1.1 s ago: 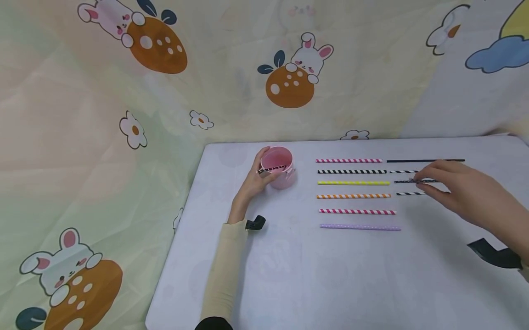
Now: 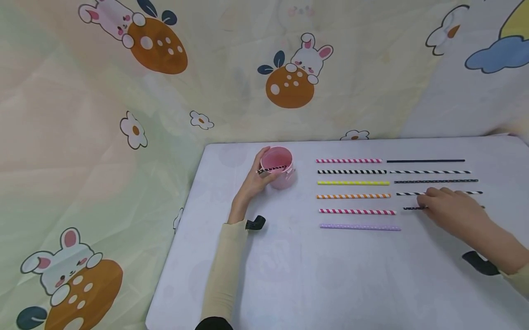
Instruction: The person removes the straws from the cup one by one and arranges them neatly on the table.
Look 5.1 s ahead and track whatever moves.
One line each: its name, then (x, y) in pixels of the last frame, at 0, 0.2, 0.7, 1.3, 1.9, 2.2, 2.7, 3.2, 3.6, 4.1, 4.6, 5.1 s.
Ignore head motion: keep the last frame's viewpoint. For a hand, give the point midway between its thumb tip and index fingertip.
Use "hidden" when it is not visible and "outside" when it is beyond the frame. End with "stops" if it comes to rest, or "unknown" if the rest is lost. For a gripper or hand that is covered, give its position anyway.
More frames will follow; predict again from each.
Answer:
black straw with fine white pattern: (444, 208) (447, 210) (448, 211) (447, 211) (450, 217) stops
right hand: (428, 211) (429, 212) (429, 213) (428, 212) (405, 183) (383, 170) (350, 161) (327, 156) (307, 154) (283, 161) (272, 169) (272, 171)

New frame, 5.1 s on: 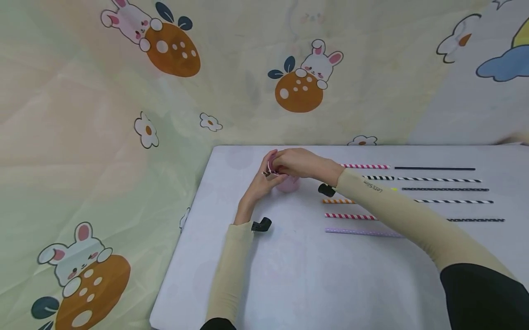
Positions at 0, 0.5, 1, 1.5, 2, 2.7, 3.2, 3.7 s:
black straw with bold white spots: (274, 172) (277, 163) (297, 149) (342, 159) (379, 175) (437, 210) (456, 230) (459, 238)
right hand: (279, 173) (281, 166) (301, 157) (345, 166) (386, 184) (436, 219) (456, 236) (459, 241)

